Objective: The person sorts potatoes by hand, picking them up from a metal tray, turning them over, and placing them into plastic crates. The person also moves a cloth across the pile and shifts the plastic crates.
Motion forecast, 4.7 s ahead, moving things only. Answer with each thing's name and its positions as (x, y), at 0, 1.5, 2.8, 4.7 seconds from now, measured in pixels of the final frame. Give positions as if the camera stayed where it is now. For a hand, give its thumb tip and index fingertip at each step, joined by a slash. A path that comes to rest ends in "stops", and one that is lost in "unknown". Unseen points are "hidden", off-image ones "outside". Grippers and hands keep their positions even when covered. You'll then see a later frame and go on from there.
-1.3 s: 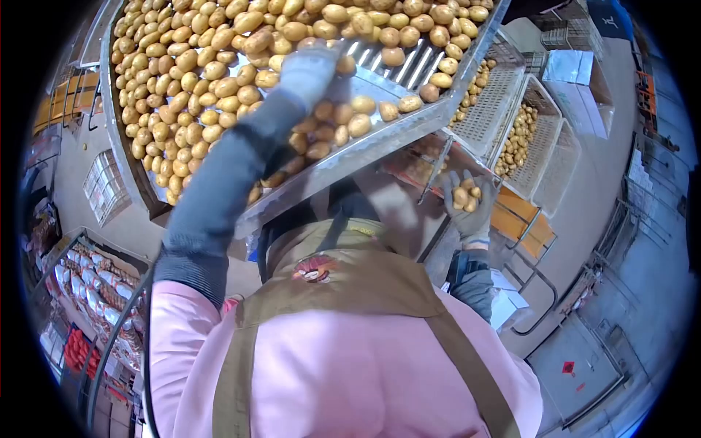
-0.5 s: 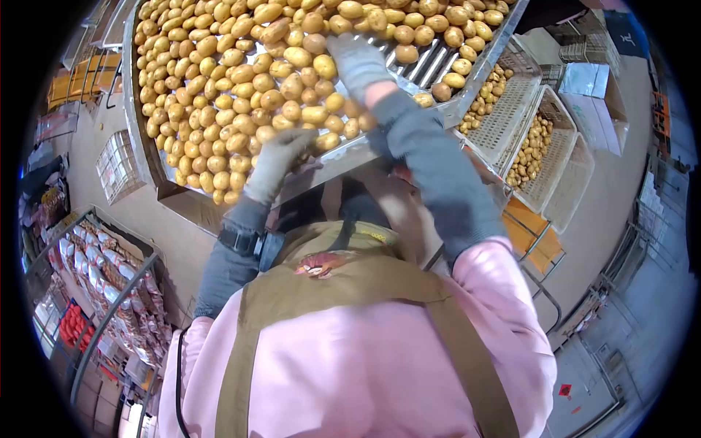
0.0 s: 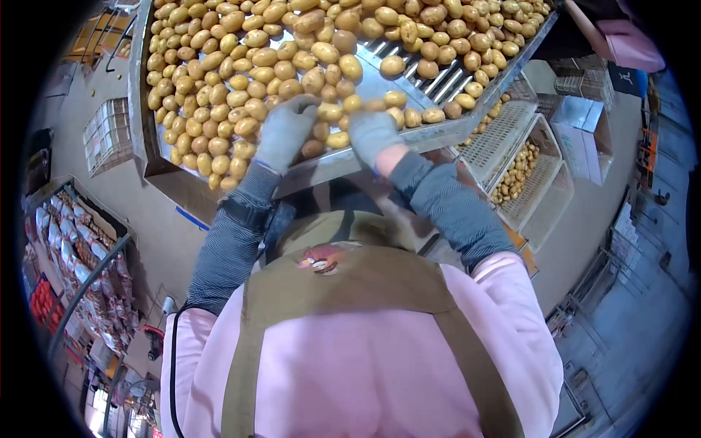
left hand: (314, 108)/(313, 101) (333, 85)/(325, 77) (193, 95)/(193, 88) (274, 71)/(282, 38)
right hand: (359, 130)/(356, 128) (533, 176)/(530, 167) (280, 38)/(275, 35) (280, 78)/(284, 50)

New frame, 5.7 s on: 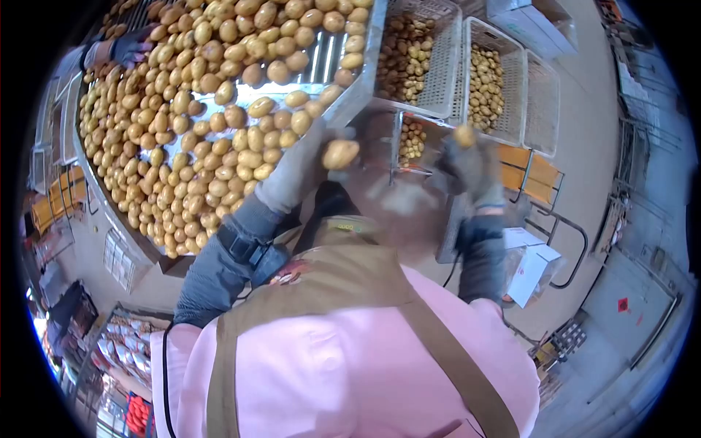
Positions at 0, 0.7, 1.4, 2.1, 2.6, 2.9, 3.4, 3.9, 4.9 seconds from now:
oblong yellow potato: (341, 154) (380, 145) hidden hidden hidden hidden hidden hidden hidden
handful of small potatoes: hidden hidden hidden hidden hidden hidden hidden (236, 138) (243, 152)
left hand: (321, 123)/(350, 141) (261, 152)/(275, 147) (244, 163)/(253, 157) (153, 231)/(148, 225) (145, 193)/(143, 192) (140, 152)/(140, 139) (135, 149)/(133, 146) (229, 150)/(221, 120) (151, 113)/(152, 105)
right hand: (458, 148)/(455, 142) (371, 147)/(363, 135) (493, 22)/(487, 13) (141, 144)/(131, 139) (169, 112)/(171, 105) (177, 129)/(163, 123) (169, 134)/(165, 127) (217, 147)/(219, 126) (199, 91)/(201, 88)

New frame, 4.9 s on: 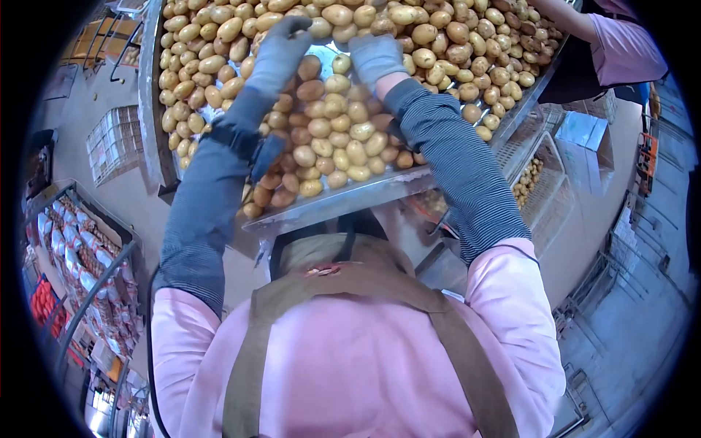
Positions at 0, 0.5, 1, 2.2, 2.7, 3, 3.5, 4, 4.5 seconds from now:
handful of small potatoes: (390, 157) (388, 165) (476, 222) (474, 223) hidden hidden hidden hidden hidden
left hand: (308, 32)/(309, 24) (397, 173)/(390, 149) (375, 114)/(382, 108) (368, 225)/(373, 211) (221, 225)/(216, 215) (185, 185)/(187, 180) (203, 193)/(197, 190) (198, 184)/(188, 190) (223, 217)/(203, 202)
right hand: (358, 53)/(357, 50) (373, 190)/(384, 163) (488, 215)/(490, 207) (469, 224)/(476, 218) (259, 190)/(241, 176) (214, 162)/(212, 153) (263, 209)/(242, 188) (229, 196)/(211, 180) (230, 147)/(214, 132)

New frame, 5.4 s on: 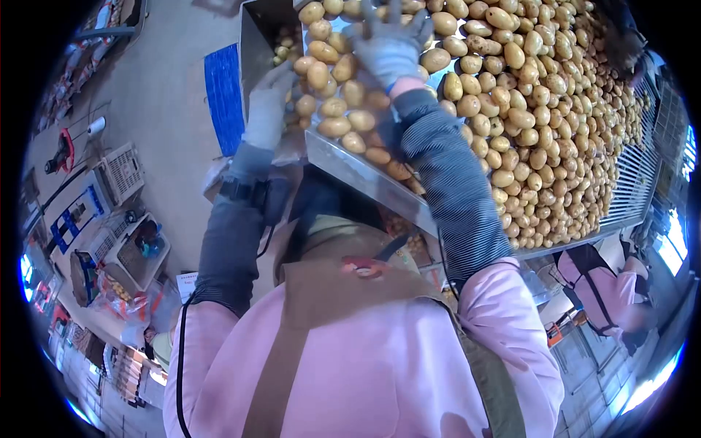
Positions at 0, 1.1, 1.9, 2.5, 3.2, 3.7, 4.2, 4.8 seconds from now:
left hand: (293, 89)/(293, 70) (339, 107)/(338, 79) (344, 91)/(349, 59) (401, 96)/(401, 77) (370, 144)/(380, 130) (351, 90)/(358, 93) (377, 91)/(386, 80) (367, 104)/(375, 102)
right hand: (355, 26)/(369, 2) (415, 160)/(434, 135) (423, 161)/(450, 135) (477, 139)/(488, 123) (444, 284)/(445, 282) (443, 117)/(458, 95) (455, 283)/(451, 276) (493, 148)/(512, 143)

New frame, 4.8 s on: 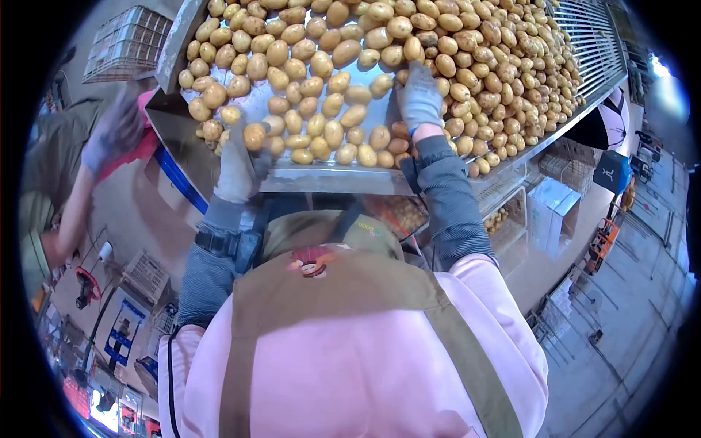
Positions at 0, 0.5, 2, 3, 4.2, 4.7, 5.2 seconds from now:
round brown potato: (255, 136) (325, 133) hidden hidden hidden hidden hidden
round brown potato: (403, 77) (425, 154) hidden hidden hidden hidden hidden
few yellow potatoes: hidden hidden hidden hidden (499, 193) (589, 267) hidden
left hand: (243, 126)/(257, 119) (293, 113)/(328, 109) (416, 84)/(425, 69) (391, 82)/(389, 82) (498, 200)/(513, 180) (467, 199)/(475, 191) (445, 231)/(457, 205)
right hand: (396, 83)/(411, 67) (432, 159)/(414, 139) (519, 169)/(519, 161) (533, 107)/(529, 101) (490, 187)/(501, 167) (580, 275)/(579, 264) (445, 242)/(444, 231)

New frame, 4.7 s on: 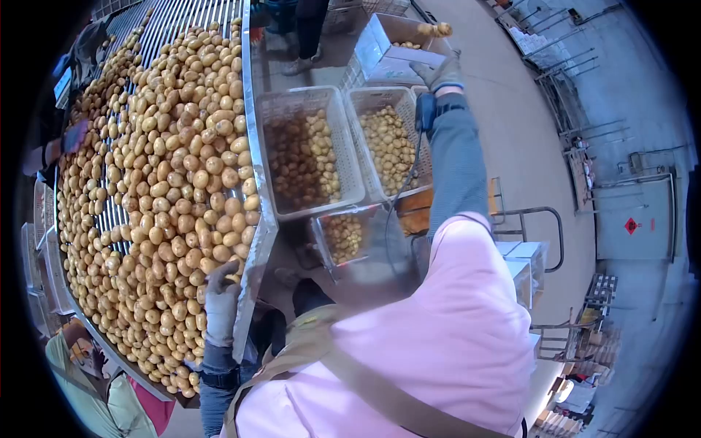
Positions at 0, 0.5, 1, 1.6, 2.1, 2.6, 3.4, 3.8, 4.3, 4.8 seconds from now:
pair of brown potatoes: hidden hidden hidden hidden hidden (212, 289) (272, 238) hidden hidden hidden
left hand: (233, 282)/(233, 264) (260, 309)/(244, 285) (210, 371)/(209, 361) (154, 298)/(146, 287) (159, 286)/(150, 277) (149, 267)/(144, 258) (195, 342)/(192, 332) (207, 352)/(205, 343) (216, 318)/(202, 309) (191, 368)/(188, 352)
right hand: (444, 48)/(431, 46) (317, 267)/(313, 257) (179, 276)/(158, 256) (155, 282)/(149, 271) (209, 341)/(201, 332) (200, 286)/(196, 270) (266, 217)/(256, 233) (290, 197)/(289, 200) (348, 156)/(347, 150) (174, 306)/(161, 315)

